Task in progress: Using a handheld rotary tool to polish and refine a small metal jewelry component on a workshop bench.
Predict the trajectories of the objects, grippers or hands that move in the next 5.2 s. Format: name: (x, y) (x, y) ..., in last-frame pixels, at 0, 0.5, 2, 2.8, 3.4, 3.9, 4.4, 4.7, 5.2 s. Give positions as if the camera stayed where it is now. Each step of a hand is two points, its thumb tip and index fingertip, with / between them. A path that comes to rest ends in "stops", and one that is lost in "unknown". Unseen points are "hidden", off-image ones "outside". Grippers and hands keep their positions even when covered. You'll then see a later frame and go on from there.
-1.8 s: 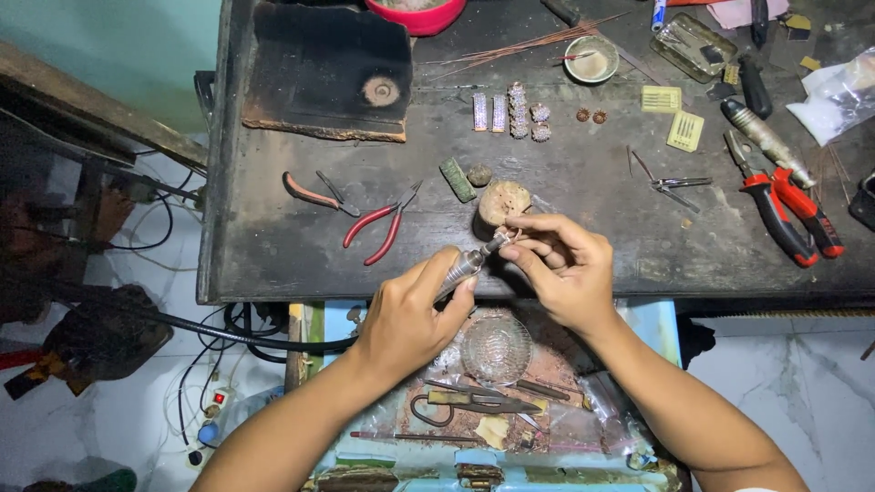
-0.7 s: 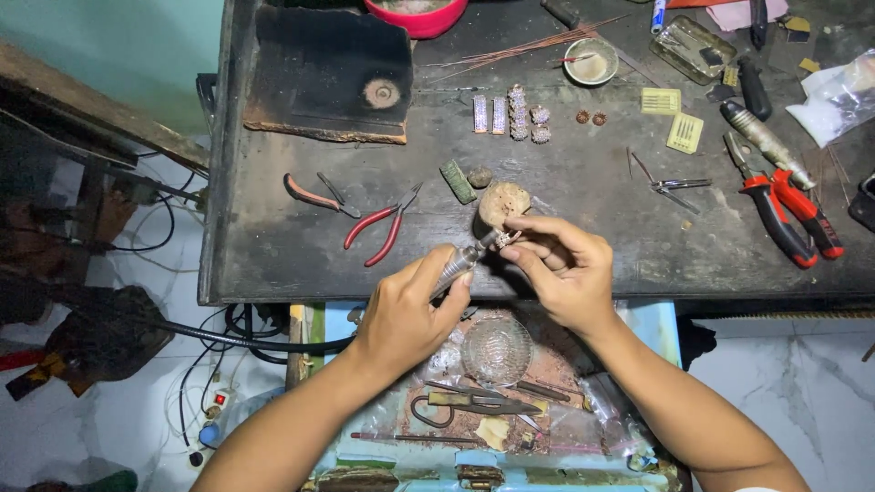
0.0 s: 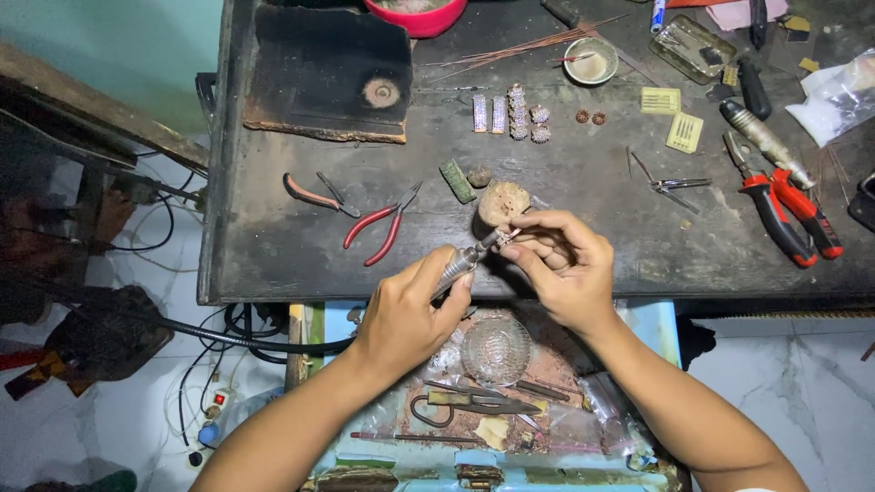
left hand: (466, 280)/(461, 262) (465, 277)/(460, 259) (468, 285)/(464, 266) (460, 279)/(446, 256) (463, 281)/(449, 255) (460, 280)/(446, 253) (459, 278)/(445, 255) (456, 276)/(443, 251) (453, 272)/(437, 248)
right hand: (507, 244)/(517, 220) (508, 245)/(515, 219) (510, 242)/(516, 221) (510, 246)/(513, 228) (511, 243)/(513, 229) (510, 240)/(506, 227) stops

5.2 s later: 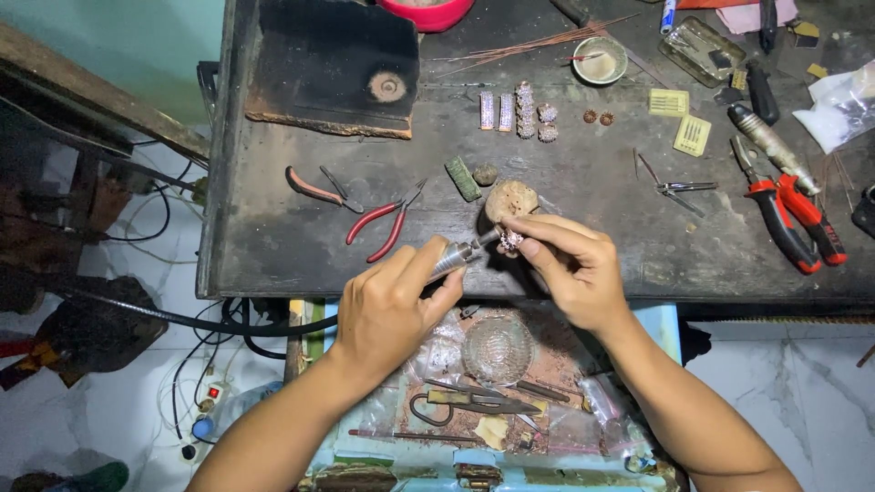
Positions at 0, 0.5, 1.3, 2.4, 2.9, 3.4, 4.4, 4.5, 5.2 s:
silver rotary tool handpiece: (455, 257) (460, 258) (461, 261) (439, 249) (460, 267) stops
left hand: (459, 270)/(445, 245) (466, 273)/(451, 249) (467, 275)/(452, 251) (454, 260)/(435, 241) (473, 276)/(456, 257) (477, 280)/(462, 256) (470, 280)/(459, 257) stops
right hand: (522, 238)/(510, 226) (515, 247)/(523, 228) (515, 242)/(522, 238) (528, 243)/(528, 220) (536, 240)/(540, 222) (529, 248)/(539, 230) (516, 250)/(541, 258) stops

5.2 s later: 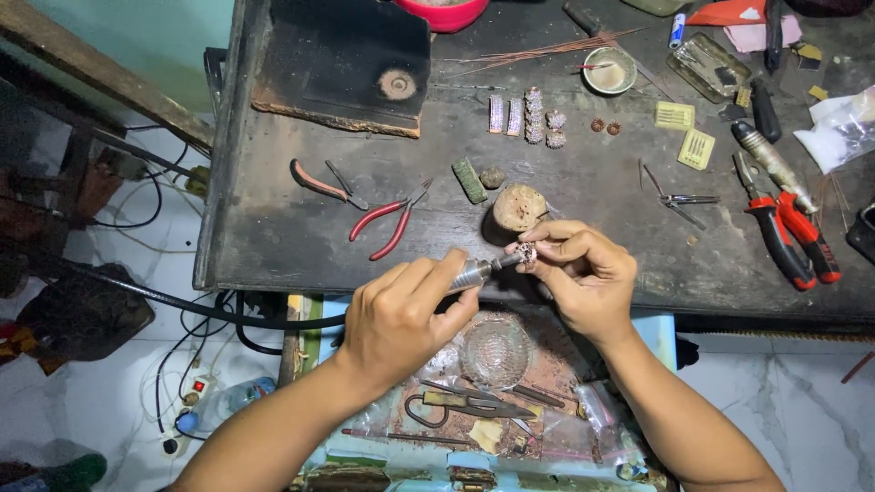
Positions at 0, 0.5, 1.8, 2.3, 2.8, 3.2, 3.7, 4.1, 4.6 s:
silver rotary tool handpiece: (472, 275) (472, 272) (470, 269) (466, 267) (464, 267) (466, 270) (460, 262) (450, 259) (461, 258)
left hand: (472, 282)/(464, 257) (469, 280)/(462, 257) (469, 280)/(462, 255) (466, 278)/(456, 253) (465, 279)/(455, 254) (467, 283)/(458, 256) (465, 273)/(452, 249) (461, 268)/(448, 244) (468, 273)/(458, 241)
right hand: (527, 256)/(544, 260) (519, 256)/(543, 261) (527, 257)/(539, 248) (525, 255)/(532, 244) (523, 253)/(529, 249) (522, 252)/(531, 254) (531, 252)/(535, 258) (528, 257)/(533, 262) (527, 255)/(533, 233)

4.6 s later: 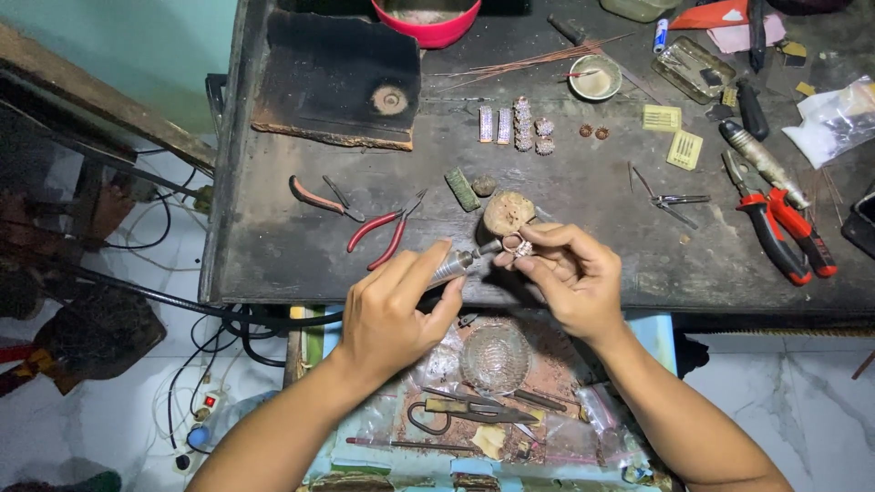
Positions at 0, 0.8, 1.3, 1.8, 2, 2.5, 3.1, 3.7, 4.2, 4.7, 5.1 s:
silver rotary tool handpiece: (453, 264) (460, 269) (451, 262) (465, 277) (459, 267) (459, 272) (461, 276) (440, 254) (434, 236) stops
ornate metal cluster ring: (518, 247) (516, 253) (520, 243) (519, 250) (520, 245) (514, 250) (513, 249) (517, 250) (529, 251) (538, 282) (539, 277)
left hand: (460, 277)/(450, 247) (461, 282)/(454, 256) (455, 274)/(446, 250) (470, 286)/(460, 261) (460, 281)/(450, 256) (466, 284)/(454, 260) (466, 287)/(454, 266) (448, 266)/(435, 244) (441, 251)/(428, 230) stops
right hand: (519, 259)/(524, 237) (520, 257)/(528, 250) (517, 260)/(522, 228) (524, 258)/(530, 240) (529, 256)/(535, 229) (516, 263)/(518, 235) (515, 261)/(516, 236) (522, 263)/(531, 227) (529, 266)/(534, 239) (530, 287)/(555, 287) (529, 282)/(553, 281)

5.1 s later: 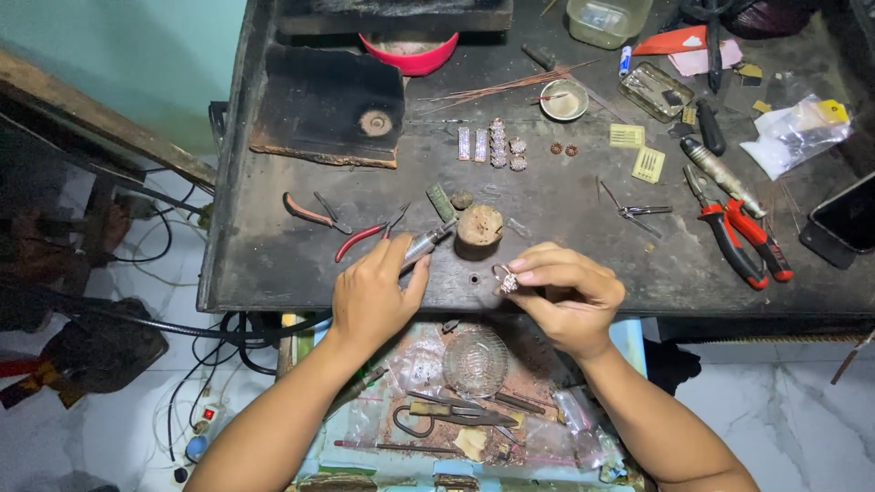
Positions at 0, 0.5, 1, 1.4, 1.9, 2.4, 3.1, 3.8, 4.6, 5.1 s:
silver rotary tool handpiece: (421, 245) (429, 267) (439, 279) (420, 270) (408, 244) stops
ornate metal cluster ring: (506, 280) (493, 261) (474, 268) (483, 262) (561, 195) (515, 128) stops
left hand: (427, 263)/(412, 241) (438, 282)/(431, 261) (438, 292)/(429, 271) (428, 283)/(417, 261) (416, 257)/(410, 244) stops
right hand: (498, 285)/(518, 284) (493, 266)/(509, 264) (487, 267)/(494, 274) (490, 263)/(505, 263) (565, 203)/(578, 191) (523, 129)/(518, 116) (515, 146)/(513, 126) (518, 147)/(520, 131) (516, 132)/(516, 119) (529, 135)/(535, 123)

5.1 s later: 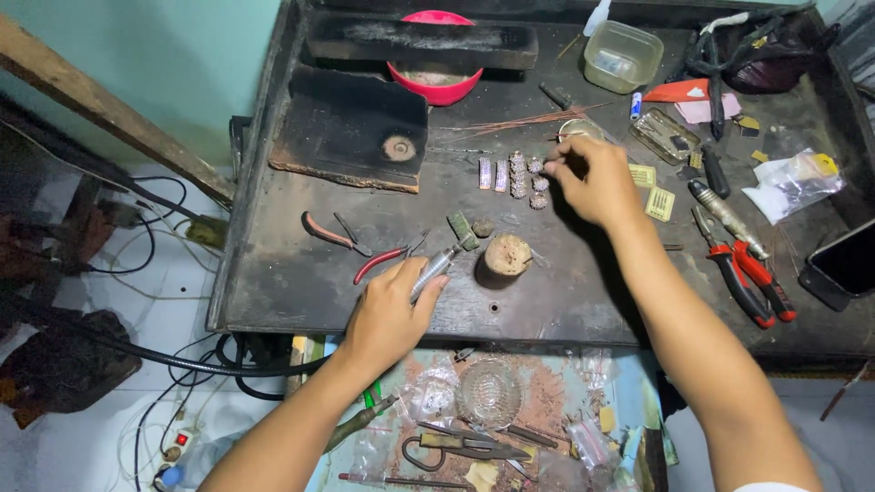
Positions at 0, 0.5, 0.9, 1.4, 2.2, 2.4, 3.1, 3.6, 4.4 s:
silver rotary tool handpiece: (433, 267) (434, 267) (434, 268) (434, 268) (469, 309) (475, 309) (473, 313) (471, 304) (470, 303)
ornate metal cluster ring: (517, 159) (517, 159) (519, 156) (544, 161) (529, 289) (528, 296) (525, 293) (522, 286) (521, 286)
left hand: (440, 280)/(433, 271) (441, 281)/(433, 268) (440, 281)/(432, 272) (440, 281)/(434, 271) (474, 323)/(467, 297) (478, 323)/(471, 299) (475, 324)/(468, 303) (472, 315)/(463, 298) (471, 314)/(459, 296)
right hand: (549, 168)/(556, 157) (540, 203)/(549, 175) (520, 156)/(530, 146) (553, 158)/(549, 150) (525, 301)/(535, 271) (523, 306)/(532, 278) (520, 302)/(526, 278) (515, 291)/(519, 269) (511, 291)/(516, 270)

